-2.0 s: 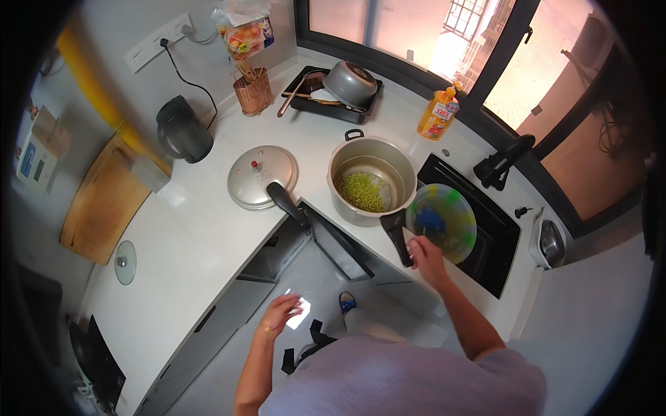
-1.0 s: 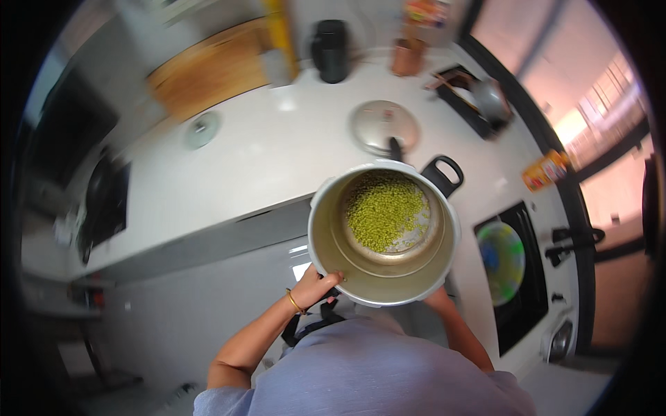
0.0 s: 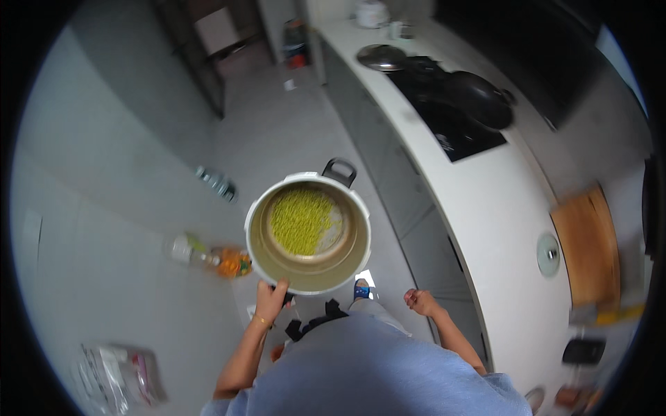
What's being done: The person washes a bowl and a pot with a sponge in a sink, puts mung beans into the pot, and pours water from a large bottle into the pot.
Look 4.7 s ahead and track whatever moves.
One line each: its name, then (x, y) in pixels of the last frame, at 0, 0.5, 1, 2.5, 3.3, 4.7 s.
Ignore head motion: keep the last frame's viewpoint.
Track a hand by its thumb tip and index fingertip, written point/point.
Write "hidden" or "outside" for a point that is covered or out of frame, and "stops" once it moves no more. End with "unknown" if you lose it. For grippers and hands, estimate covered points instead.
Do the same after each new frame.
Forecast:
metal pressure cooker pot with black handles: (308, 233) (256, 193) (258, 134) (244, 157) (240, 152) (227, 140)
large clear water bottle with green label and handle: (216, 183) (216, 183) (216, 183) (214, 179) (211, 169) (220, 162)
white bottle cap with green top: (200, 172) (200, 172) (200, 172) (200, 172) (205, 167) (230, 147)
left hand: (287, 278)/(291, 284) (254, 235)/(262, 242) (258, 156)/(266, 163) (199, 192)/(197, 194) (197, 171)/(195, 174) (207, 153)/(203, 153)
right hand: (410, 299)/(408, 299) (378, 222)/(374, 224) (296, 141)/(294, 152) (254, 149)/(258, 150) (248, 142)/(251, 142) (229, 150)/(229, 150)

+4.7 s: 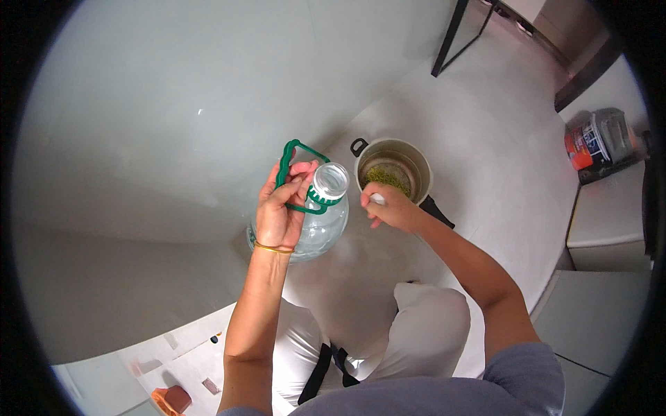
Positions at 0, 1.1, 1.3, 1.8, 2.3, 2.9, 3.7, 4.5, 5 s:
metal pressure cooker pot with black handles: (393, 174) (384, 185) (382, 187) (380, 187) (377, 188) (379, 180) stops
large clear water bottle with green label and handle: (309, 220) (270, 220) (265, 221) (248, 217) (239, 217) (232, 216) stops
white bottle cap with green top: (378, 200) (416, 250) (415, 255) (413, 260) (415, 266) (416, 267) (419, 266) stops
left hand: (296, 177)/(295, 152) (297, 165)/(301, 147) (300, 163)/(302, 145) (308, 166)/(309, 146) (308, 169)/(309, 148) (311, 172)/(310, 152) (315, 175)/(312, 158) (317, 173)/(313, 157) (318, 170)/(312, 156)
right hand: (366, 207)/(368, 202) (403, 252)/(411, 241) (402, 256)/(412, 244) (400, 260)/(410, 248) (401, 264)/(413, 251) stops

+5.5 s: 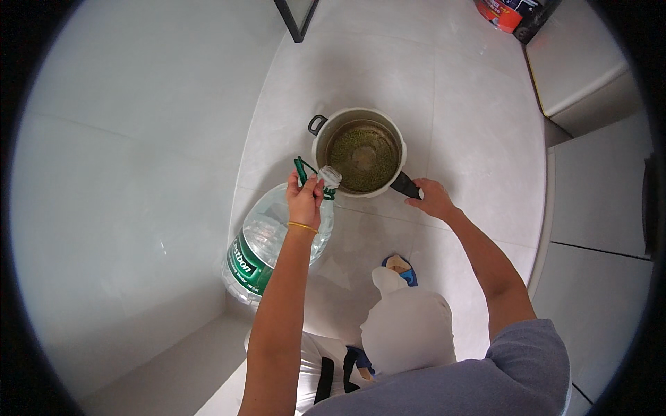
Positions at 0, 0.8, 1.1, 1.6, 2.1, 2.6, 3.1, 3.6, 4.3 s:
large clear water bottle with green label and handle: (272, 241) (273, 239) (273, 239) (274, 237) (275, 237) (278, 237) (285, 234) stops
white bottle cap with green top: (421, 193) (420, 192) (420, 192) (420, 189) (420, 189) (366, 185) (341, 188) (330, 192) (315, 198)
left hand: (316, 176)/(305, 169) (316, 175)/(309, 168) (320, 176)/(317, 171) (323, 178)/(318, 171) (324, 179)/(320, 174) (324, 178)/(319, 175) (248, 212)/(239, 209) (228, 268)/(244, 268) (225, 264)/(238, 278)
right hand: (410, 202)/(412, 186) (407, 200)/(412, 185) (407, 199)/(412, 185) (407, 196)/(413, 183) (407, 195)/(413, 183) (356, 191)/(347, 176) (329, 198)/(324, 195) (320, 194)/(324, 195) (305, 201)/(311, 196)

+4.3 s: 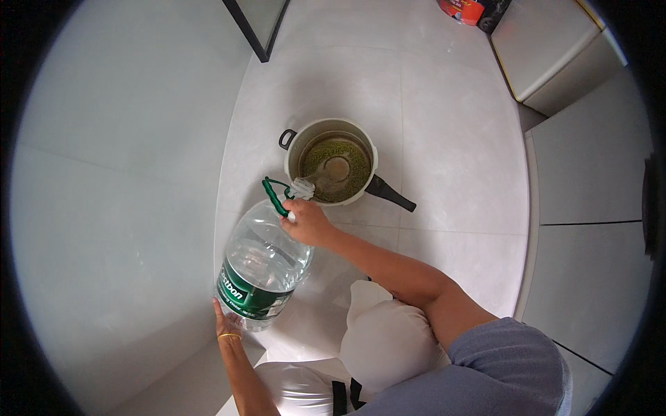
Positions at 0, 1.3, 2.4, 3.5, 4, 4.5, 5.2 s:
left hand: (211, 300)/(228, 312) (213, 303)/(223, 309) (210, 302)/(219, 324) (217, 300)/(223, 320) (218, 300)/(222, 319) (220, 302)/(224, 313) (218, 298)/(228, 306)

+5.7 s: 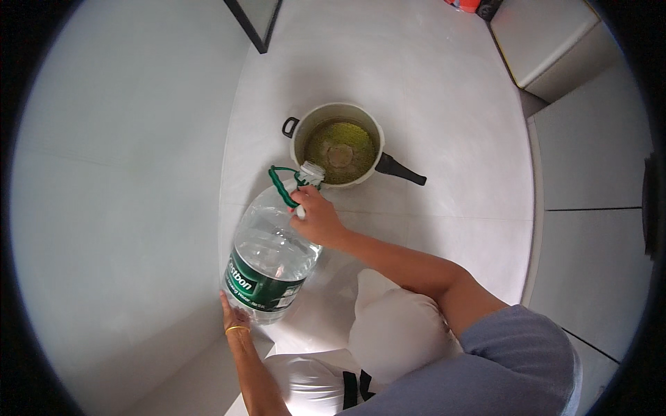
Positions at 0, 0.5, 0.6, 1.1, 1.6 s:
left hand: (218, 292)/(233, 303) (212, 294)/(226, 307) (215, 294)/(228, 307) (224, 292)/(234, 295) (224, 295)/(235, 288)
right hand: (294, 218)/(292, 206) (295, 216)/(293, 201) (293, 217)/(292, 204) (294, 212)/(292, 204) (269, 238)/(264, 236)

